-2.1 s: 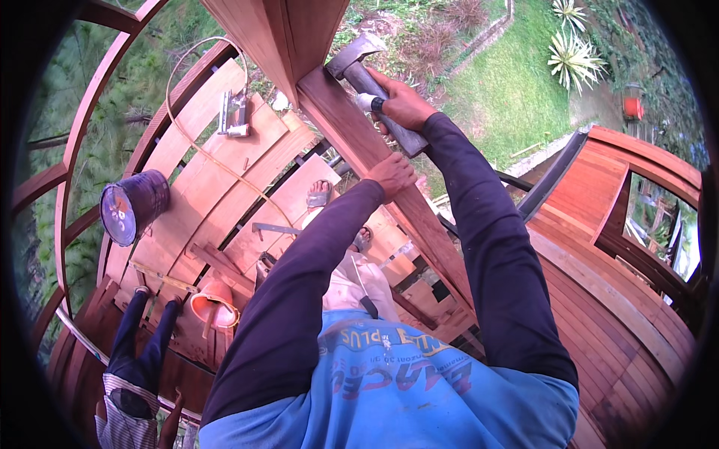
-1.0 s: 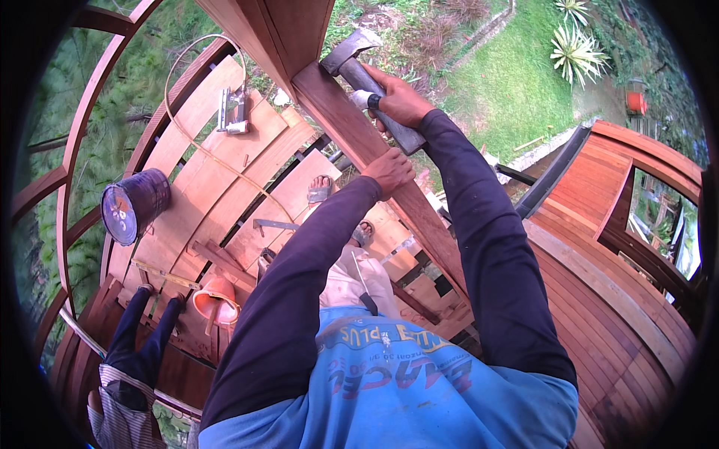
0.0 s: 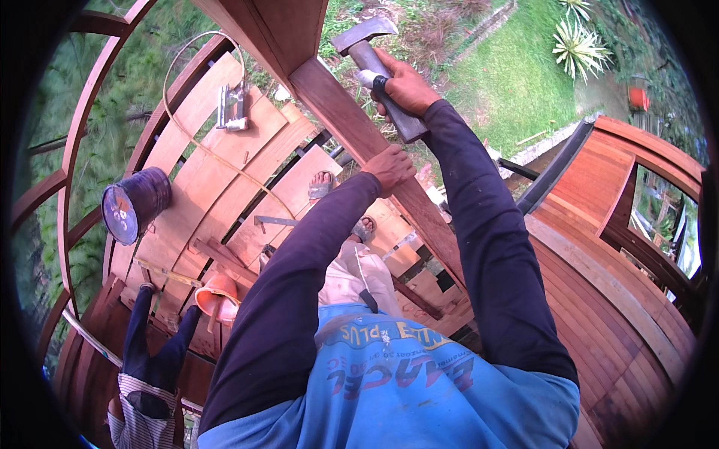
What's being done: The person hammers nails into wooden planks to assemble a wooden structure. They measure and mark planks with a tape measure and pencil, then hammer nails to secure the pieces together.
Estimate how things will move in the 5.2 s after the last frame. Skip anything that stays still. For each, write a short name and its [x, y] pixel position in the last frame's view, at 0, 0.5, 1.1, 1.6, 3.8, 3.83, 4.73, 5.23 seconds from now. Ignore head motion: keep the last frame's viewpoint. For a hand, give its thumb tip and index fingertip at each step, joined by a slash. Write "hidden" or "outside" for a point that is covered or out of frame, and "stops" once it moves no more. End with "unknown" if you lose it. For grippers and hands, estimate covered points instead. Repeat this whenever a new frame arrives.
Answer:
steel hatchet with dark handle: [375, 74] [377, 76] [363, 87] [369, 83] [352, 100] [352, 102] [405, 297] [410, 327]
left hand: [393, 182]/[407, 171] [394, 181]/[409, 171] [390, 184]/[412, 167] [352, 133]/[309, 124] [349, 121]/[337, 120] [349, 120]/[336, 120] [366, 144]/[337, 112] [436, 258]/[457, 240]
right hand: [368, 83]/[373, 49] [365, 86]/[370, 53] [348, 99]/[358, 64] [364, 108]/[380, 63] [346, 122]/[362, 79] [348, 125]/[365, 82] [398, 317]/[411, 293] [407, 327]/[411, 317]

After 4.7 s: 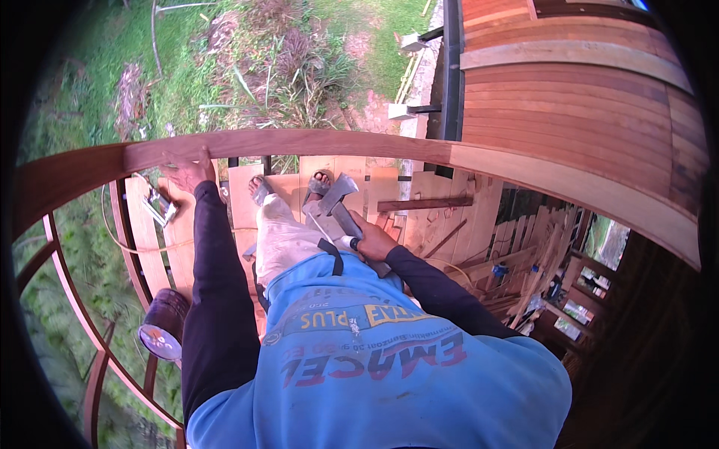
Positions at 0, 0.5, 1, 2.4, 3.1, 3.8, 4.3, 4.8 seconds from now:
steel hatchet with dark handle: [344, 219] [390, 238] [415, 213] [432, 181] [386, 244] [402, 237] [402, 196] [403, 170]
left hand: [203, 147]/[165, 154] [357, 159]/[357, 128] [357, 157]/[356, 136] [357, 158]/[355, 136] [421, 156]/[425, 131] [435, 145]/[427, 133] [418, 143]/[396, 130] [424, 143]/[398, 128]
right hand: [352, 242]/[349, 210] [384, 242]/[385, 228] [417, 209]/[412, 205] [431, 179]/[433, 175] [387, 238]/[381, 239] [401, 235]/[396, 232] [393, 199]/[398, 199] [398, 172]/[405, 173]

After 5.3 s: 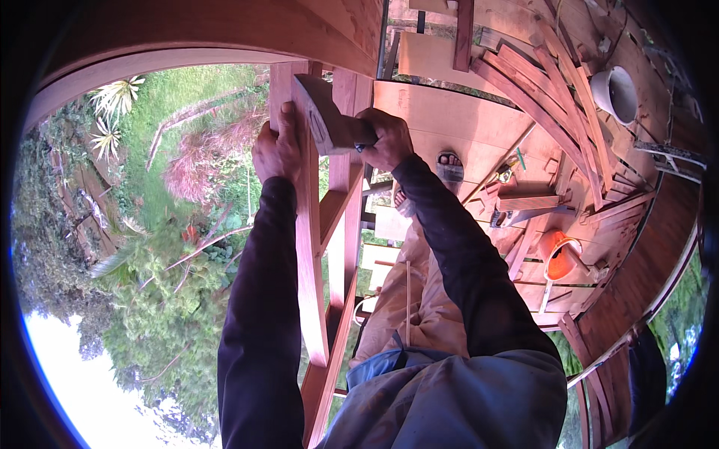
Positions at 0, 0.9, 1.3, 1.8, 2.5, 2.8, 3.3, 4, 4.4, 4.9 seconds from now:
steel hatchet with dark handle: [348, 129] [344, 119] [342, 121] [373, 119] [351, 121] [414, 168] [507, 214] [504, 128] [454, 144] [477, 165]
left hand: [287, 106]/[285, 127] [288, 104]/[287, 128] [288, 105]/[283, 129] [292, 103]/[286, 127] [296, 109]/[289, 136] [297, 103]/[291, 129] [294, 101]/[294, 124] [356, 288]/[325, 291] [340, 306]/[341, 306] [326, 327]/[300, 325]
right hand: [356, 137]/[357, 125] [351, 133]/[354, 123] [345, 134]/[350, 127] [355, 132]/[368, 141] [339, 137]/[353, 140] [399, 166]/[406, 183] [503, 231]/[506, 241] [510, 142]/[529, 148] [487, 164]/[491, 146] [489, 186]/[510, 165]

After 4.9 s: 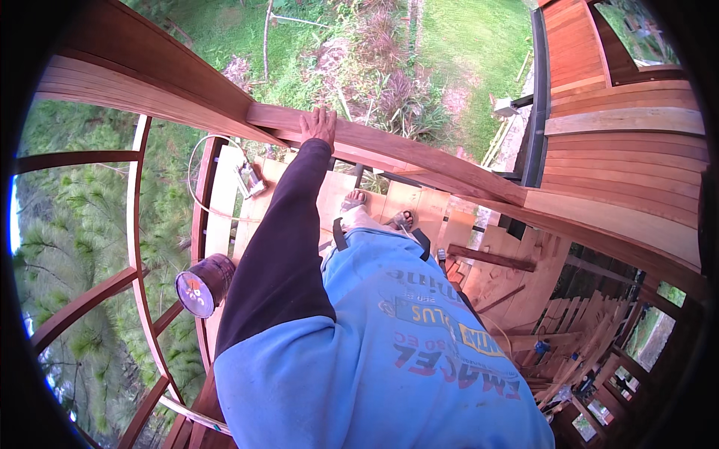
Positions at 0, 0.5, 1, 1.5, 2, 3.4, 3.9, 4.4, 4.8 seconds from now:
steel hatchet with dark handle: [443, 263] [430, 267] [436, 270] [442, 273] [425, 213] [451, 289] [444, 284] [441, 277] [436, 283]
left hand: [326, 139]/[333, 111] [333, 124]/[335, 118] [337, 125]/[340, 120] [337, 124]/[342, 117] [363, 128]/[366, 126] [354, 147]/[364, 124] [358, 140]/[368, 126] [359, 149]/[367, 126] [365, 155]/[370, 125]
right hand: [435, 271]/[440, 281] [425, 278]/[429, 290] [420, 281]/[422, 293] [435, 285]/[439, 290] [420, 216]/[425, 217] [451, 285]/[446, 291] [443, 287]/[445, 292] [437, 277]/[438, 290] [433, 280]/[431, 291]

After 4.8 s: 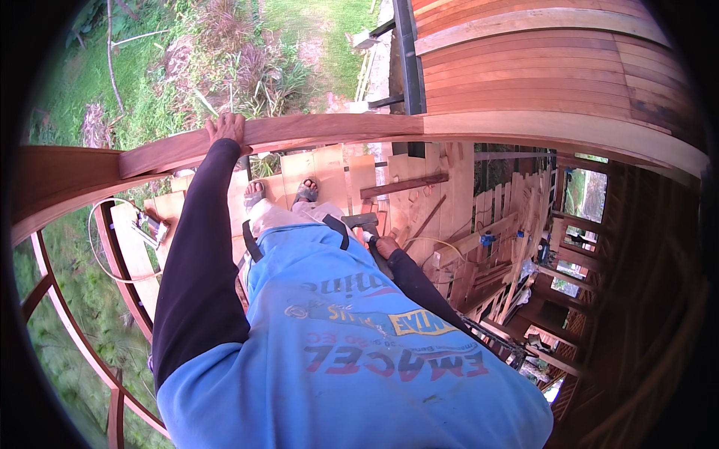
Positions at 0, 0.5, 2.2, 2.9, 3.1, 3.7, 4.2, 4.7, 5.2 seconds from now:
steel hatchet with dark handle: [371, 238] [372, 232] [408, 159] [392, 177] [386, 175] [395, 144] [389, 139] [390, 145] [392, 165]
left hand: [246, 153]/[239, 120] [261, 147]/[240, 120] [360, 137]/[343, 123] [357, 136]/[341, 115] [368, 141]/[362, 111] [362, 125]/[354, 115] [365, 128]/[357, 119] [362, 130]/[357, 116] [380, 141]/[364, 118]
right hand: [367, 236]/[369, 247] [367, 237]/[370, 245] [400, 153]/[398, 158] [387, 177]/[382, 172] [383, 172]/[381, 166] [397, 138]/[397, 135] [396, 136]/[391, 131] [393, 140]/[391, 136] [387, 162]/[381, 167]

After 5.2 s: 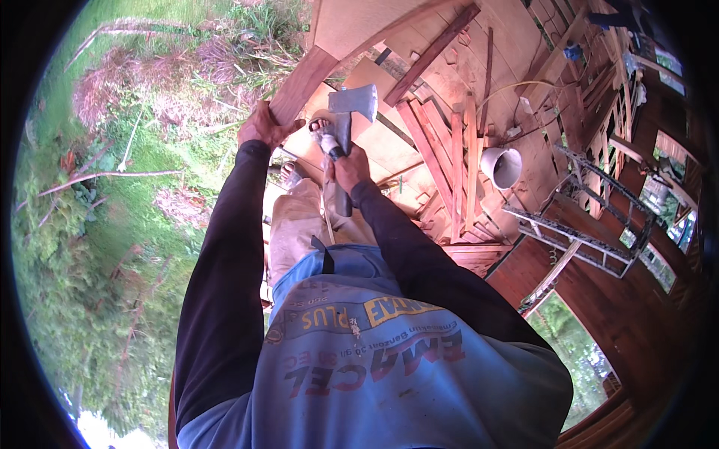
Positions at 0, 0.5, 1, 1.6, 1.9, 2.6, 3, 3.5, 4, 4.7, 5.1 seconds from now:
steel hatchet with dark handle: [342, 137] [402, 162] [411, 157] [399, 148] [379, 135] [326, 157] [324, 160] [314, 153] [304, 146] [316, 137] [329, 154]
left hand: [303, 125]/[269, 112] [332, 83]/[300, 60] [338, 70]/[312, 50] [284, 127]/[243, 118] [246, 231]/[216, 240] [284, 264]/[282, 263] [312, 280]/[312, 279] [304, 270]/[302, 267] [308, 264]/[308, 263] [267, 270]/[259, 271] [223, 268]/[206, 262]
right hand: [330, 146]/[331, 153] [394, 170]/[389, 172] [405, 165]/[401, 170] [399, 156]/[408, 159] [385, 157]/[397, 138] [347, 180]/[358, 158] [340, 167]/[347, 153] [321, 157]/[326, 145] [317, 149]/[323, 138] [325, 143]/[332, 132] [336, 169]/[345, 158]

